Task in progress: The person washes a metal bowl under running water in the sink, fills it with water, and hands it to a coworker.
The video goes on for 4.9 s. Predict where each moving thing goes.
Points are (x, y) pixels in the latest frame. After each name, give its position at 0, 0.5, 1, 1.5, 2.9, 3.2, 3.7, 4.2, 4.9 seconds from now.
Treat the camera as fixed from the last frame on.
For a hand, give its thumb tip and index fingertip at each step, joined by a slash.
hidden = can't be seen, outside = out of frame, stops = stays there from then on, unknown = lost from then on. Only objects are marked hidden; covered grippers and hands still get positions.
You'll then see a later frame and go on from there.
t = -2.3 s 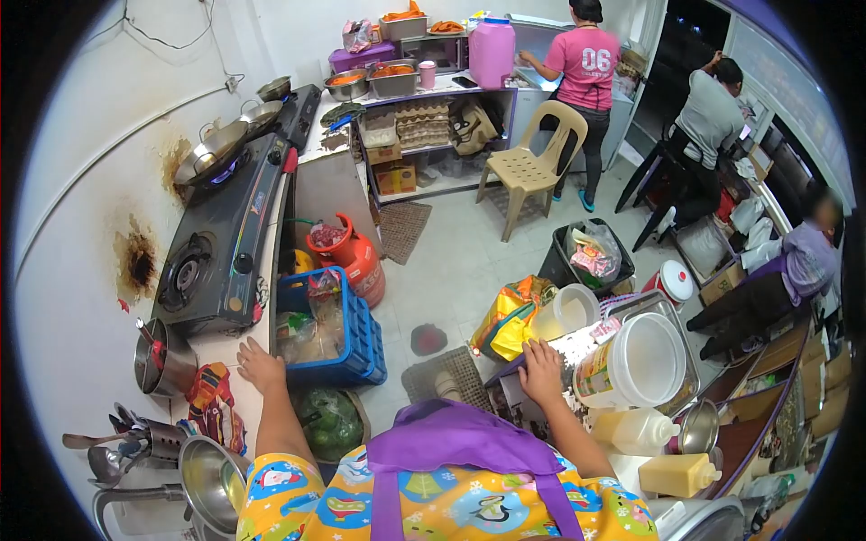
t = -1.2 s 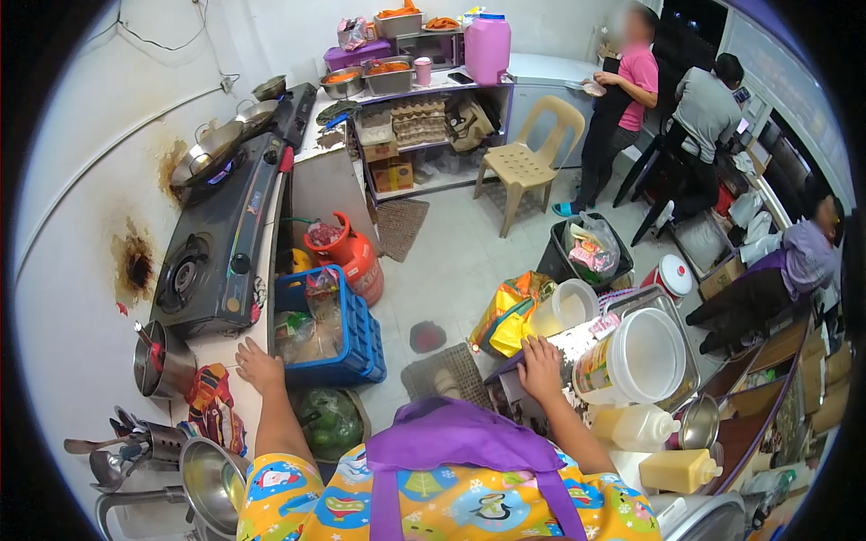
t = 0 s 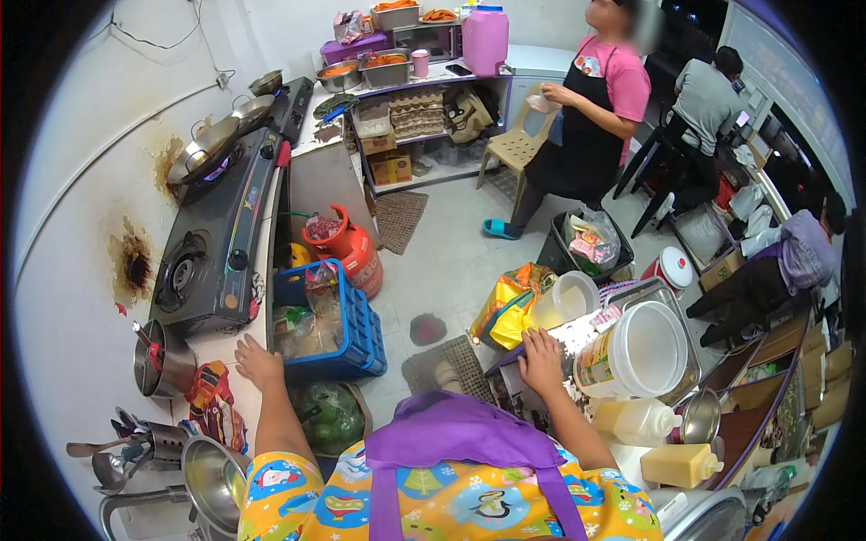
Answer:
right hand: (522, 359)/(526, 334) (523, 359)/(526, 334) (522, 359)/(526, 334) (569, 438)/(373, 484) (509, 357)/(512, 339) (508, 358)/(512, 340) (509, 356)/(512, 342) (512, 358)/(513, 336) (528, 406)/(529, 377)

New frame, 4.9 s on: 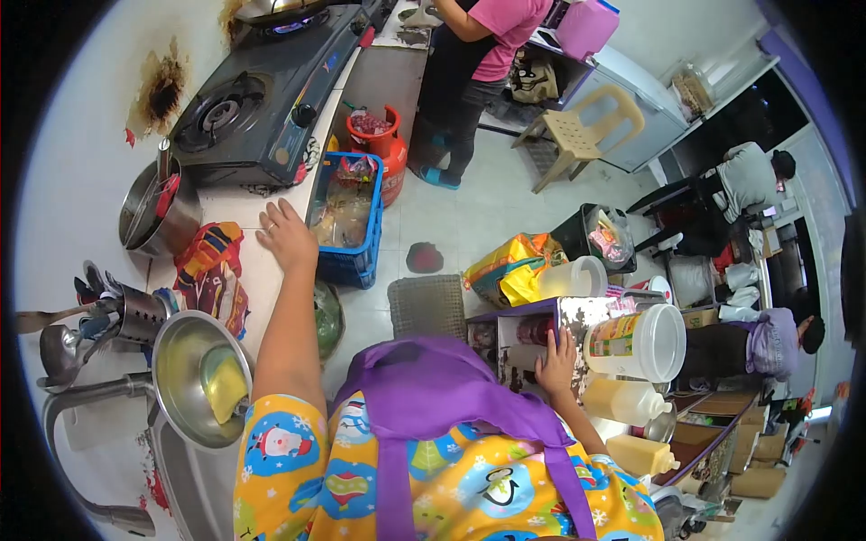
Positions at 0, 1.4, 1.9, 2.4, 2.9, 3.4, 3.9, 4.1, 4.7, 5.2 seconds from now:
right hand: (541, 358)/(553, 332) (545, 381)/(558, 355) (547, 380)/(555, 361) stops

